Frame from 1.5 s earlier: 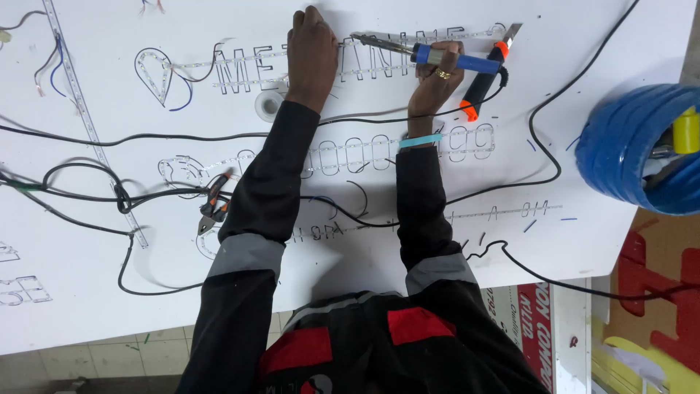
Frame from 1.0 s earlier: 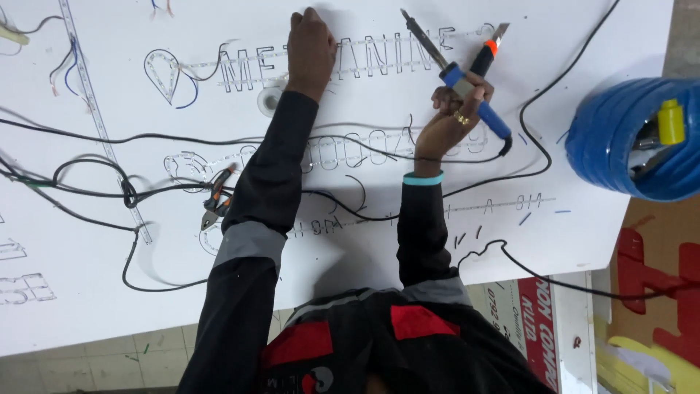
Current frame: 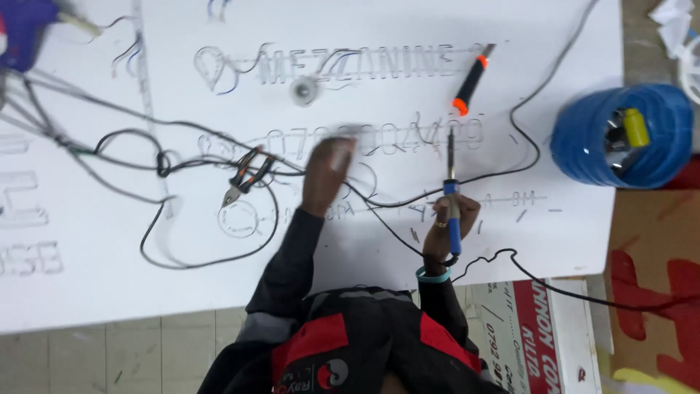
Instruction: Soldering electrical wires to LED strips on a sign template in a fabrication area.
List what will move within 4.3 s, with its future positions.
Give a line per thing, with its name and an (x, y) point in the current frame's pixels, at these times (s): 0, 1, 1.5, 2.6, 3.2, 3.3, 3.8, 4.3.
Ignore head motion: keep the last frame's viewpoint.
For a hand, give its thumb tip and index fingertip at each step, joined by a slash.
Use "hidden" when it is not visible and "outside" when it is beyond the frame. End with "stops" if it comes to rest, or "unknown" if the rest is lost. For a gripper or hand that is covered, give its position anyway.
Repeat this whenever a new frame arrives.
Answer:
blue-handled soldering iron: (451, 193) (430, 205) (426, 205) (399, 224) (316, 265) (313, 269) (329, 239) (377, 223)
orange and black pliers: (246, 178) (219, 180) (159, 116) (160, 129) stops
short thin dark wire: hidden hidden hidden hidden hidden hidden (321, 254) (363, 239)
left hand: (351, 149)/(350, 141) (231, 192)/(205, 181) (168, 130)/(146, 121) (306, 225)/(316, 220) (301, 284)/(315, 288) (293, 285)/(295, 304) (321, 254)/(327, 253) (368, 240)/(363, 239)
right hand: (444, 199)/(458, 194) (426, 209)/(435, 208) (420, 210)/(427, 208) (383, 238)/(395, 238) (304, 289)/(317, 279) (304, 289)/(316, 282) (319, 255)/(328, 242) (366, 235)/(376, 229)

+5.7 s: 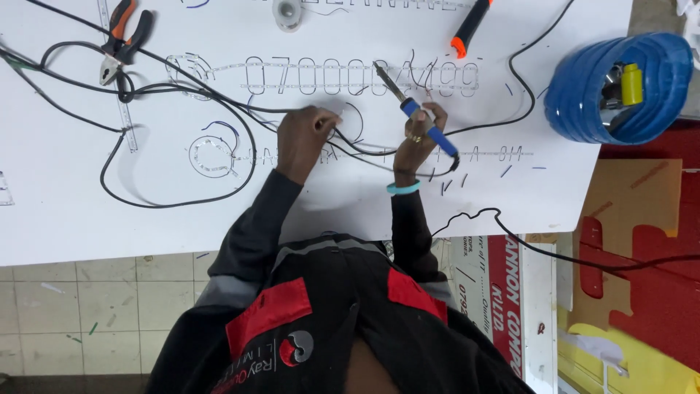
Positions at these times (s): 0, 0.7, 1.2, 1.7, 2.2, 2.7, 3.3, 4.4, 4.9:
blue-handled soldering iron: (413, 111) (406, 87) (416, 88) (416, 97) (413, 97) (408, 96) (396, 88) stops
short thin dark wire: (338, 116) (328, 59) (331, 49) stops
left hand: (339, 119)/(337, 120) (329, 67)/(331, 68) (323, 48)/(328, 48) (331, 36)/(334, 33) (322, 45)/(320, 49) (337, 67)/(333, 68) (337, 65)/(333, 73) (336, 64)/(336, 69) (335, 62)/(333, 67)
right hand: (423, 108)/(425, 104) (422, 76)/(416, 86) (430, 80)/(427, 91) (433, 90)/(427, 103) (428, 91)/(425, 104) (427, 87)/(421, 96) (407, 80)/(407, 91) stops

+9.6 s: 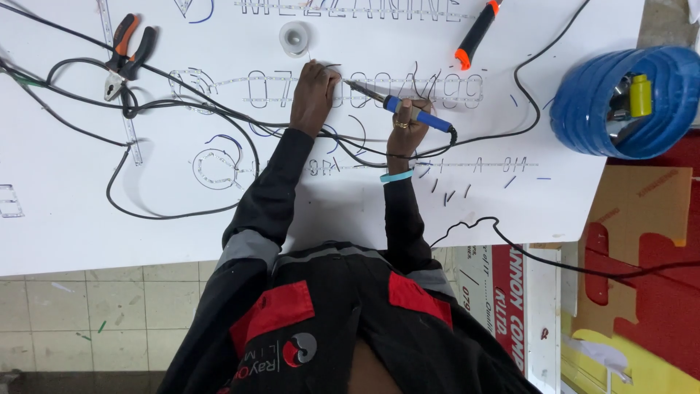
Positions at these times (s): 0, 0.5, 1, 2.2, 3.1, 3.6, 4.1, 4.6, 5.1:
blue-handled soldering iron: (395, 104) (394, 103) (400, 106) (435, 134) (399, 115) (382, 114) stops
short thin dark wire: (334, 65) (334, 65) (334, 65) hidden (318, 94) stops
left hand: (337, 76)/(337, 83) (335, 76)/(338, 79) (334, 77)/(336, 80) (331, 69)/(348, 53) (315, 100)/(317, 100) stops
right hand: (406, 98)/(408, 104) (406, 97)/(406, 104) (410, 100)/(410, 109) (448, 137)/(444, 140) (417, 109)/(409, 111) (397, 112)/(390, 111) stops

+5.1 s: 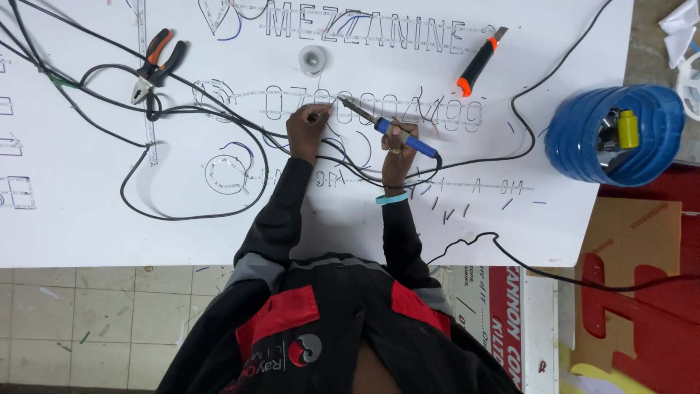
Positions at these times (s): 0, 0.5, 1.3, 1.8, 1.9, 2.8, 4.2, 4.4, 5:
blue-handled soldering iron: (386, 127) (398, 129) (400, 178) (412, 124) (410, 120) (408, 118) (416, 137) (417, 151) (415, 187)
short thin dark wire: (332, 103) (333, 101) (344, 100) (352, 99) (345, 99) (349, 95) (344, 89) stops
left hand: (331, 110)/(330, 108) (329, 108)/(329, 105) (333, 178)/(333, 178) (345, 104)/(342, 107) (344, 106)/(342, 109) (341, 94)/(344, 96) (343, 94)/(344, 97) (342, 95)/(346, 90) (345, 89)/(332, 101)
right hand: (399, 126)/(395, 123) (414, 128)/(406, 126) (408, 182)/(409, 177) (431, 120)/(420, 120) (427, 117)/(417, 117) (428, 113)/(415, 116) (437, 140)/(425, 134) (431, 157)/(424, 153) (421, 198)/(422, 190)

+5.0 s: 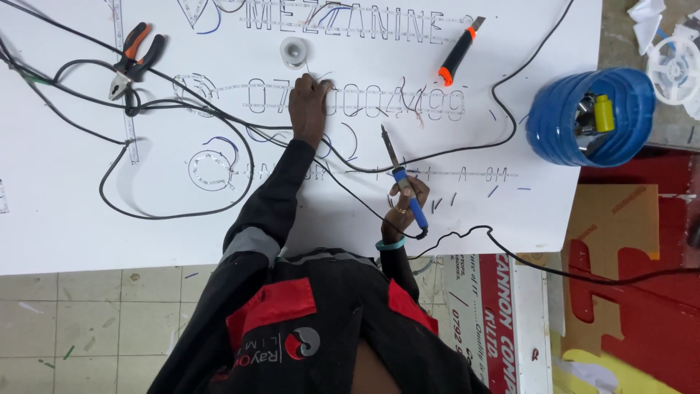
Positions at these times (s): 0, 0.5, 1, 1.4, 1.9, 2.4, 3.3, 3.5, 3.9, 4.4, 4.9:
blue-handled soldering iron: (401, 177) (406, 182) (410, 183) (404, 157) (385, 115) (375, 113) (375, 115) (396, 119) (396, 117) (386, 116) (385, 116)
short thin dark wire: (328, 80) (317, 88) (317, 88) (317, 88) (315, 89) (313, 87) (311, 87) (316, 89) (324, 90) stops
left hand: (328, 82)/(316, 95) (274, 58)/(276, 57) (194, 47)/(202, 37) (280, 91)/(263, 91) (324, 103)/(326, 97) (318, 97)/(323, 94) (317, 96)/(322, 95) (324, 102)/(326, 102) (320, 94)/(320, 95) stops
right hand: (408, 187)/(409, 180) (411, 192)/(414, 184) (415, 195)/(417, 185) (413, 165)/(413, 157) (402, 115)/(394, 111) (391, 113)/(382, 108) (391, 114)/(382, 109) (414, 119)/(405, 113) (419, 115)/(404, 114) (406, 112)/(394, 113) (404, 114)/(393, 114)

